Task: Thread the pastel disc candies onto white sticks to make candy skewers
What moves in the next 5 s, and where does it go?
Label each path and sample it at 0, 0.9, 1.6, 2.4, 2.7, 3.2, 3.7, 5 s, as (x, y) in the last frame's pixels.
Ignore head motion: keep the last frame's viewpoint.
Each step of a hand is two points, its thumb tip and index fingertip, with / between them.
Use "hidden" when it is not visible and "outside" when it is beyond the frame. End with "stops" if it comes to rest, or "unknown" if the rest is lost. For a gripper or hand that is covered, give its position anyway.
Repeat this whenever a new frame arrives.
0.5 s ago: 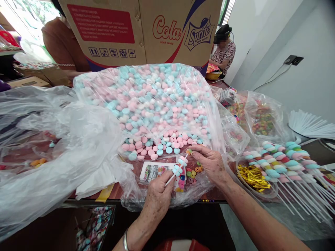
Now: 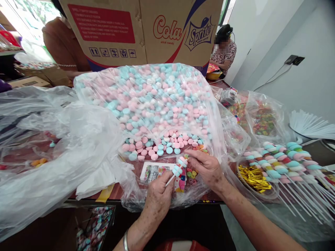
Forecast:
candy skewer on white stick: (179, 167) (172, 163) (172, 163) (172, 163) (173, 164) (179, 165) (177, 165) (175, 164)
white skewer stick: (171, 180) (165, 171) (164, 171) (164, 171) (165, 171) (170, 178) (169, 179) (166, 175)
yellow ring candy: (186, 156) (178, 151) (177, 152) (177, 151) (178, 152) (184, 156) (183, 155) (180, 156)
pink disc candy: hidden hidden hidden hidden hidden (190, 146) (187, 148) (182, 152)
right hand: (189, 159)/(183, 153) (187, 154)/(185, 156) (181, 157)/(182, 160) (184, 157)/(184, 160) (185, 158)/(182, 161) (190, 146)/(190, 143) (187, 149)/(185, 144) (183, 159)/(182, 142)

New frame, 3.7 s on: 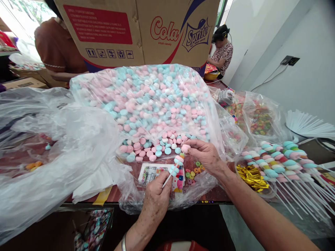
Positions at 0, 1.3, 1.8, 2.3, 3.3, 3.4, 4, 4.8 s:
candy skewer on white stick: (176, 166) (174, 166) (243, 141) (291, 142) hidden hidden hidden hidden
white skewer stick: (167, 180) (165, 176) (163, 172) (161, 168) (183, 166) (176, 163) (163, 160) (173, 164)
yellow ring candy: (182, 155) (178, 157) (248, 132) hidden hidden hidden hidden hidden
pink disc candy: (186, 149) (181, 153) (252, 125) hidden hidden hidden hidden hidden
right hand: (185, 150)/(183, 145) (181, 160)/(180, 143) (252, 132)/(246, 119) (296, 140)/(292, 138) (180, 166)/(177, 170) (179, 164)/(173, 165) (172, 158)/(167, 161) (190, 158)/(188, 161)

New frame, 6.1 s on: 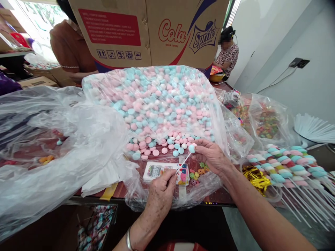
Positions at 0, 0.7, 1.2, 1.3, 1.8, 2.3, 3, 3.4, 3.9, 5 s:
blue and pink disc candy: (193, 148) (190, 149) (185, 153) (185, 155) (176, 166) (176, 167) (177, 167) (178, 166) (181, 170) (175, 168)
yellow-green ring candy: hidden hidden hidden hidden hidden hidden hidden hidden (196, 155) (178, 162)
left hand: (176, 175)/(179, 175) (175, 174)/(178, 173) (173, 175)/(177, 173) (173, 175)/(177, 173) (173, 174)/(177, 179) (174, 174)/(177, 179) (175, 174)/(178, 177) (175, 175)/(178, 178) (176, 178)/(180, 181) (172, 176)/(175, 184)
right hand: (193, 147)/(193, 145) (190, 149)/(186, 144) (187, 154)/(182, 148) (187, 155)/(181, 149) (194, 157)/(186, 154) (203, 163)/(201, 167) (199, 163)/(194, 165) (196, 167)/(193, 170) (196, 158)/(193, 152) (187, 148)/(181, 145)

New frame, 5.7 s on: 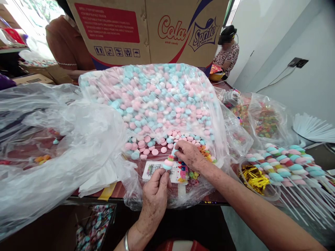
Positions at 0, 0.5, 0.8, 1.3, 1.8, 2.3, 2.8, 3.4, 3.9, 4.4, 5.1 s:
white skewer stick: (170, 160) (170, 160) (171, 159) (179, 161) (179, 162) (177, 161) (174, 160) (177, 162) stops
blue and pink disc candy: (167, 165) (168, 165) (169, 164) (176, 166) (175, 166) (174, 166) (172, 166) (173, 166) stops
yellow-green ring candy: (171, 159) (171, 159) (172, 158) (179, 160) (179, 161) (177, 160) (174, 160) (177, 162) stops
blue disc candy: (175, 151) (174, 152) (176, 150) (188, 146) (186, 150) (182, 153) (176, 156) (179, 157) (180, 158) stops
right hand: (177, 152)/(175, 152) (177, 155)/(173, 156) (178, 152)/(176, 150) (188, 147)/(189, 142) (186, 151)/(183, 149) (184, 154)/(178, 149) (184, 158)/(176, 149) (202, 158)/(198, 158) (205, 169)/(201, 171) (199, 160)/(197, 163) (196, 162)/(196, 165)

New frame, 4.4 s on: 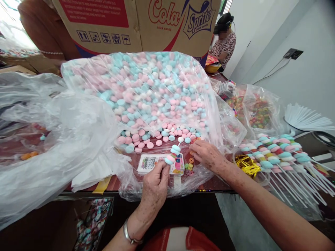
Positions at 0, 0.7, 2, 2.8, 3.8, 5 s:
white skewer stick: (173, 155) (174, 156) (180, 161) (179, 160) (175, 160) (173, 158)
blue and pink disc candy: (170, 160) (171, 160) (176, 164) (175, 164) (171, 164) (170, 163)
yellow-green ring candy: (173, 155) (174, 156) (180, 161) (179, 160) (175, 160) (173, 158)
blue disc candy: (176, 150) (177, 151) (184, 157) (182, 156) (178, 155) (176, 153)
orange ring candy: hidden hidden (191, 150) (187, 151) (183, 150) (179, 147)
right hand: (194, 153)/(192, 155) (192, 154)/(192, 157) (192, 151)/(188, 150) (188, 154)/(183, 150) (186, 133)/(184, 133) (180, 143)/(174, 142)

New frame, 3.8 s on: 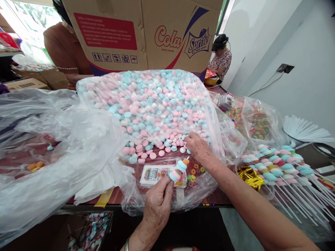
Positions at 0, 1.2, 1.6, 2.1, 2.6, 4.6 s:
pink and white disc candy: hidden hidden (189, 149) (186, 152) (183, 154) hidden
left hand: (171, 183)/(176, 184) (170, 181)/(174, 180) (171, 180)/(175, 182) (171, 180)/(176, 180) (171, 180)/(175, 181) (171, 173)/(167, 171)
right hand: (188, 143)/(186, 143) (183, 153)/(177, 152) (189, 148)/(190, 146) (186, 152)/(184, 147) (187, 157)/(178, 148) (295, 168)/(300, 157)

